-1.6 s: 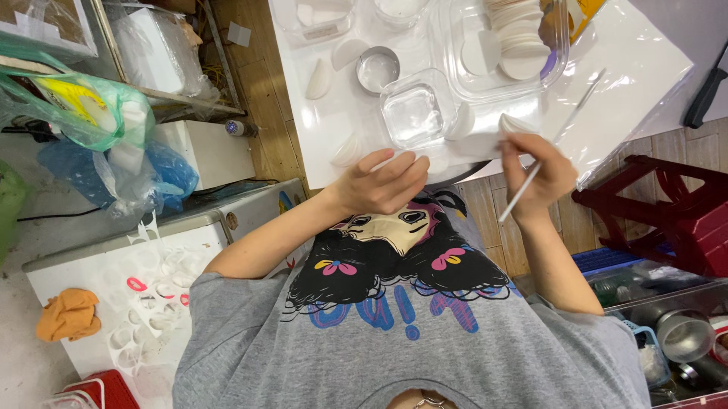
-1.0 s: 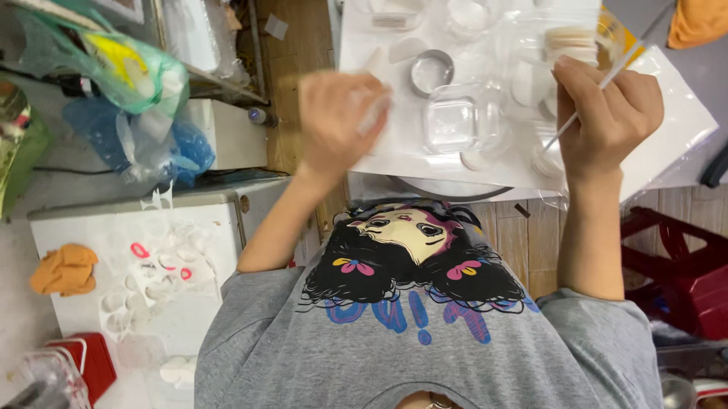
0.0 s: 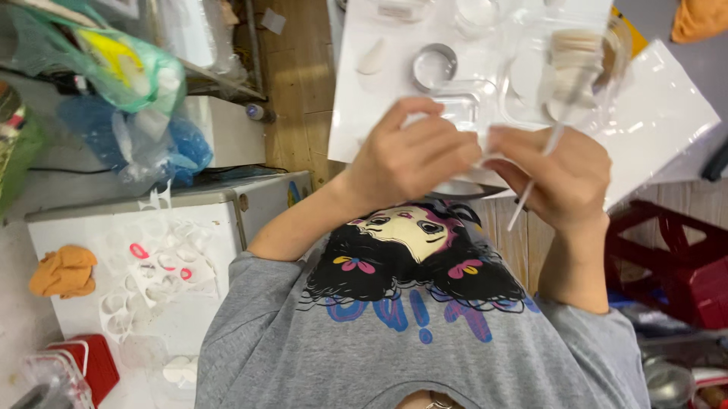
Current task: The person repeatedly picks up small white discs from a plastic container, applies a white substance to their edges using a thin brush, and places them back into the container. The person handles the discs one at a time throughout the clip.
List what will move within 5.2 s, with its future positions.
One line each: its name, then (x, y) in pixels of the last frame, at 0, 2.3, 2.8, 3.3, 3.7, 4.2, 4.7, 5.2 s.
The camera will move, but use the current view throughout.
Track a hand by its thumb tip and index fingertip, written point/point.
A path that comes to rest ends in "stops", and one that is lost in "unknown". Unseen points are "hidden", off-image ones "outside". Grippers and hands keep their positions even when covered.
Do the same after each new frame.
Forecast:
thin white brush: (548, 148) (550, 191) (553, 181) (558, 177) (581, 185) (621, 181) (613, 181) (622, 171)
folded white disc bundle: hidden hidden hidden hidden (543, 170) (591, 157) (574, 163) (580, 159)
right hand: (499, 160)/(512, 144) (517, 205)/(514, 181) (535, 188)/(520, 164) (545, 181)/(527, 159) (543, 180)/(555, 164) (605, 162)/(601, 165) (589, 164)/(591, 167) (587, 156)/(595, 159)

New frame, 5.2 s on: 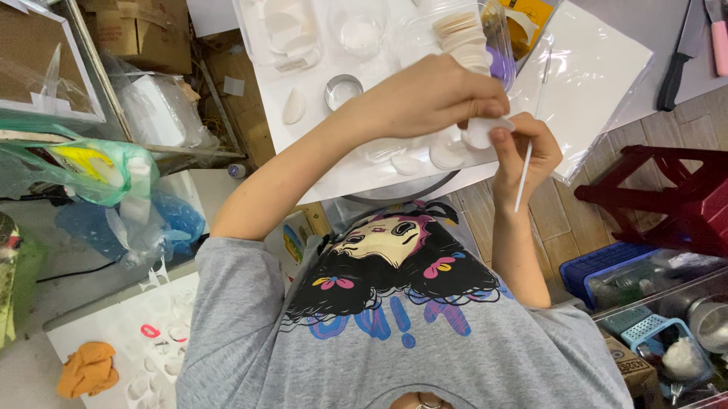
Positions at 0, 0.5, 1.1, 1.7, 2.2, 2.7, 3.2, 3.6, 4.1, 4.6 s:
thin white brush: (532, 131) (535, 132) (535, 133) (534, 133) (529, 135) (465, 142) (448, 148) (427, 166) (455, 160) (453, 192)
folded white disc bundle: (487, 132) (505, 120) (506, 119) (504, 119) (483, 113) (418, 147) (397, 169) (400, 203) (393, 177) (370, 176)
left hand: (491, 109)/(491, 104) (460, 80)/(458, 64) (464, 72)/(456, 58) (453, 56)/(455, 54) (455, 99)/(465, 85) (415, 153)/(426, 107) (384, 163)/(392, 138) (364, 198)/(384, 187) (379, 215)/(378, 196) (375, 206)/(352, 161)
right hand: (497, 126)/(507, 127) (509, 123)/(512, 124) (511, 123)/(514, 125) (509, 122)/(511, 124) (491, 120)/(497, 120) (426, 164)/(434, 150) (423, 178)/(424, 163) (445, 189)/(427, 190) (411, 179)/(420, 167) (412, 167)/(419, 149)

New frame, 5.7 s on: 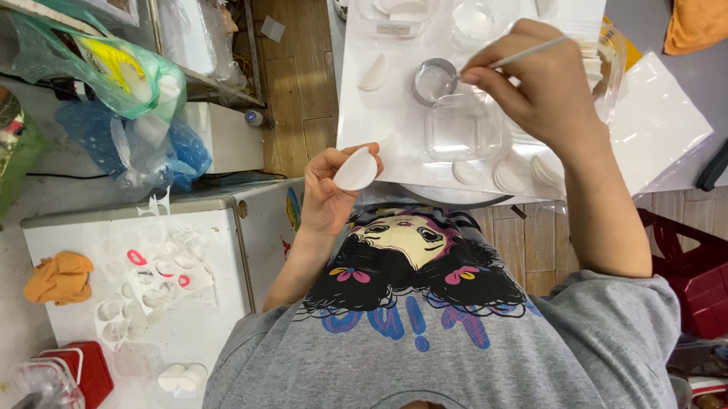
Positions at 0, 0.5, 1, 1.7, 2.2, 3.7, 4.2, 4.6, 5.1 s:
thin white brush: (508, 60) (515, 114) (577, 229) (584, 236) (521, 135) (581, 258) (549, 259) (548, 257) (543, 222)
folded white disc bundle: (356, 169) (368, 165) (443, 195) (430, 182) (374, 142) (436, 208) (457, 223) (456, 222) (463, 184)
folded white half disc: (470, 173) (470, 173) (470, 173) (470, 173) (470, 173) (478, 236) (460, 237) (458, 228) hidden
left hand: (328, 187)/(351, 166) (342, 179)/(363, 156) (406, 197)/(442, 178) (401, 187)/(426, 156) (380, 165)/(356, 112) (406, 219)/(434, 161) (431, 244)/(448, 180) (429, 250)/(446, 209) (430, 187)/(457, 172)
right hand: (468, 81)/(479, 81) (470, 120)/(483, 119) (563, 266)/(520, 217) (530, 231)/(511, 194) (473, 135)/(485, 132) (506, 245)/(509, 243) (487, 245)/(481, 247) (480, 235)/(476, 240) (478, 189)/(483, 196)

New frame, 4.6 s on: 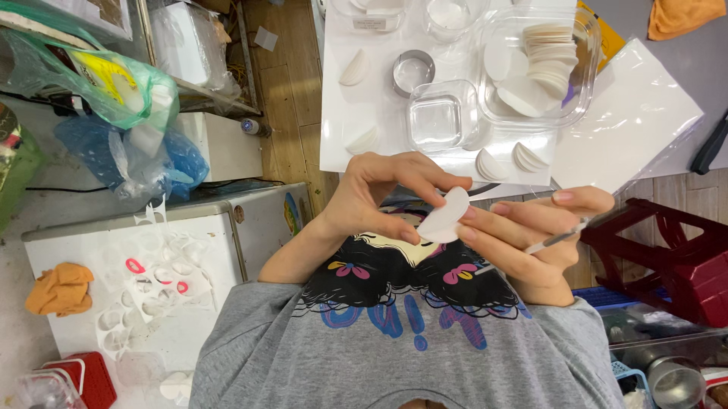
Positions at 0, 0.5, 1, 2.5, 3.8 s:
thin white brush: (535, 248) (528, 212) (520, 180) (496, 129) (504, 228)
folded white disc bundle: (444, 216) (449, 177) (443, 165) (375, 163) (396, 153)
left hand: (417, 244)/(433, 203) (417, 181)/(443, 166) (426, 169)/(435, 151) (363, 161)/(362, 143) (383, 148)/(393, 128)
right hand: (467, 228)/(463, 233) (464, 182)/(469, 189) (455, 160)/(465, 165) (453, 130)/(463, 121) (476, 220)/(461, 199)

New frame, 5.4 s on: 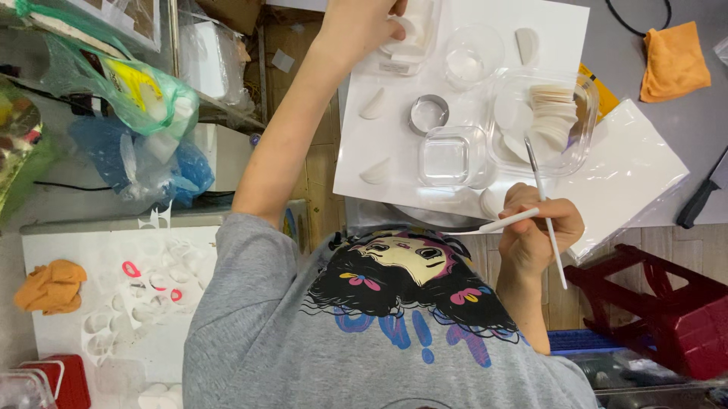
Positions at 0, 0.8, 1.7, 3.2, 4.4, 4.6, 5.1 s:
thin white brush: (546, 212) (542, 206) (530, 205) (504, 185) (503, 193) (502, 194) (493, 190)
folded white disc bundle: (508, 220) (503, 216) (486, 210) (446, 170) (449, 186) stops
left hand: (401, 31)/(391, 14) (400, 34)/(391, 21) (402, 29)/(401, 19) (435, 168)/(422, 172) (441, 176)/(430, 159) (442, 184)/(432, 165) (451, 190)/(451, 176)
right hand: (520, 226)/(529, 212) (514, 219)/(523, 208) (497, 210)/(508, 202) (457, 178)/(470, 170) (458, 184)/(475, 180) (457, 190)/(473, 186) (443, 210)/(466, 188)

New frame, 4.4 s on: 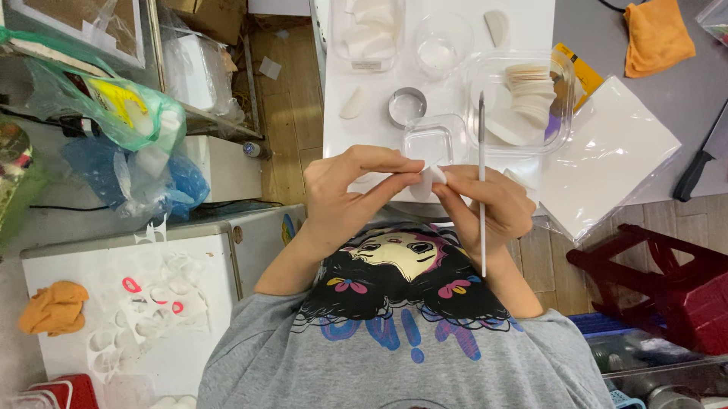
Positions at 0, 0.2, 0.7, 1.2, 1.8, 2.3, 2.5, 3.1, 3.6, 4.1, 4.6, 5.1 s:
thin white brush: (482, 184) (481, 186) (473, 182) (477, 172) (476, 182) (513, 176) (496, 191) (498, 186) (598, 33) (631, 83) (521, 188) (569, 157)
folded white disc bundle: (429, 182) (429, 188) (432, 185) (435, 193) (439, 209) (454, 189) (452, 200) (451, 191) (494, 109) (538, 27) stops
left hand: (416, 174)/(403, 158) (419, 182)/(405, 163) (429, 186)/(426, 173) (432, 197)/(437, 167) (432, 206)/(441, 181) (451, 217)/(457, 158) (445, 234)/(451, 173) (439, 233)/(452, 158) (361, 180)/(350, 133) (375, 193)/(373, 152) (367, 164)/(365, 126) (381, 135)/(387, 109)
right hand: (438, 179)/(453, 174) (436, 185)/(451, 180) (425, 207)/(446, 182) (445, 188)/(455, 177) (448, 201)/(457, 189) (471, 215)/(487, 181) (468, 225)/(483, 198) (462, 216)/(484, 196) (556, 22)/(570, 21) (596, 50)/(591, 51) (484, 202)/(499, 185) (523, 155)/(529, 147)

